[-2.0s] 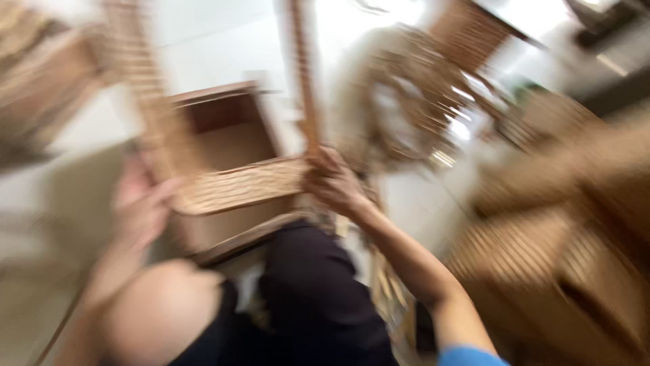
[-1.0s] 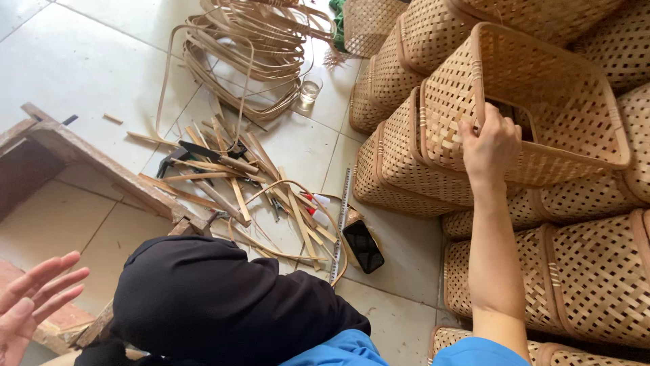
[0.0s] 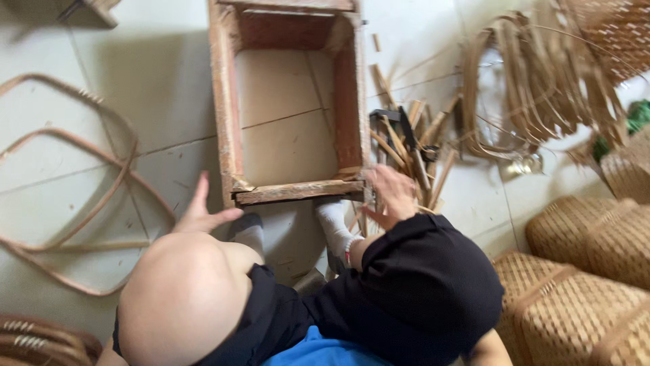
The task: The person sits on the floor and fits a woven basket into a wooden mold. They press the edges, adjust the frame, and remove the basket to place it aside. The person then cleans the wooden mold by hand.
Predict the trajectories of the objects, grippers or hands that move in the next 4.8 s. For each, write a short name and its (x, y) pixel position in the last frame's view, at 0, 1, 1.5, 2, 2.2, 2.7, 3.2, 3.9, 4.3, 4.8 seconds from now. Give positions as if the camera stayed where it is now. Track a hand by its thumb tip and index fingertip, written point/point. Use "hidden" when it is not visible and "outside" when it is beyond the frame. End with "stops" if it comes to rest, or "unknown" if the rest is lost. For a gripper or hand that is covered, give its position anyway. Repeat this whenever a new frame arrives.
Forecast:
empty rectangular wooden mold: (289, 102) (286, 108) (286, 97) (288, 107) (283, 105) (286, 115) stops
left hand: (239, 211)/(209, 174) (251, 213)/(230, 188) (249, 213)/(233, 186) outside/(202, 0) outside/(211, 10) (229, 14)/(210, 12) (239, 11)/outside (295, 31)/(294, 16) (220, 10)/(205, 20) (219, 13)/(207, 19)
right hand: (367, 205)/(376, 172) (338, 196)/(355, 149) (353, 193)/(365, 170) (305, 31)/outside (284, 38)/(288, 18) (295, 34)/outside (333, 45)/(340, 19) (329, 40)/(336, 19) (362, 32)/(343, 35) (362, 44)/(349, 40)

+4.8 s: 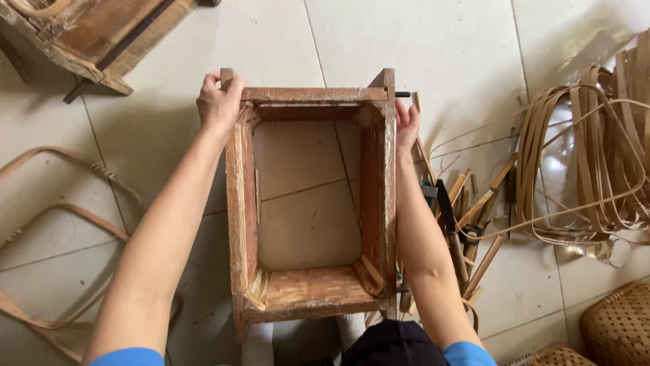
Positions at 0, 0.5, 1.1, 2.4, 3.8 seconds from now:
empty rectangular wooden mold: (311, 201) (309, 212) (315, 208) (319, 215) (306, 210)

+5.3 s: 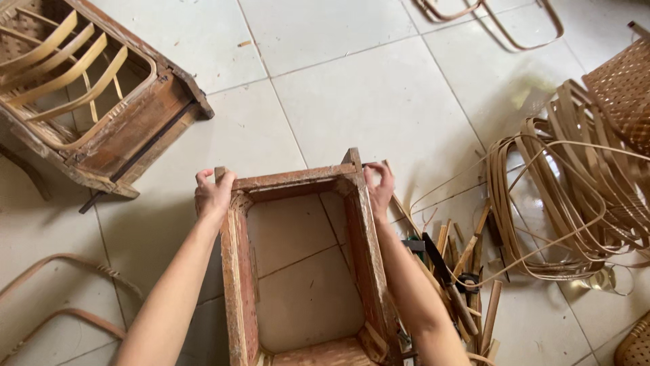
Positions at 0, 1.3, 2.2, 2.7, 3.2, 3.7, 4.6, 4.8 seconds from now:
empty rectangular wooden mold: (303, 277) (301, 288) (301, 284) (302, 257) (297, 276) (301, 283) (303, 264) (303, 264)
short flat bamboo strip: (255, 277) (255, 277) (255, 277) (255, 277) (255, 277) (255, 277) (255, 277) (272, 268)
left hand: (234, 175)/(212, 172) (234, 182)/(211, 176) (215, 239)/(203, 226) outside outside outside (304, 275)/(267, 262) (301, 274)/(267, 260)
right hand: (370, 167)/(365, 165) (358, 171)/(354, 153) (372, 210)/(375, 196) (419, 342)/(401, 332) (425, 352)/(409, 344) (421, 358)/(406, 351) (408, 351)/(398, 347) (408, 349)/(398, 346)

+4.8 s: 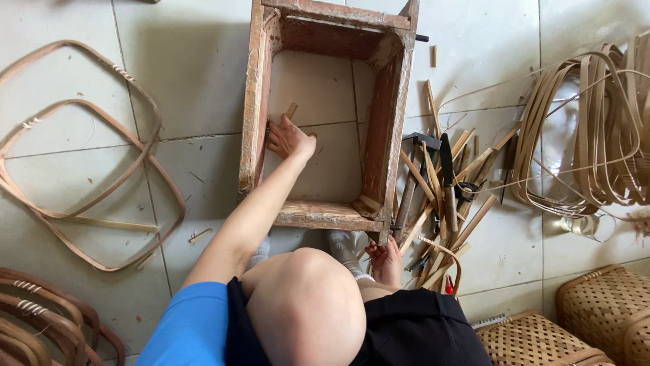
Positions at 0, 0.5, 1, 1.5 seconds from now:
short flat bamboo strip: (287, 118) (317, 117) (346, 117) (348, 135)
left hand: (312, 141)/(282, 115) (349, 134)/(346, 117) (348, 144)/(338, 121) (325, 141)/(323, 143)

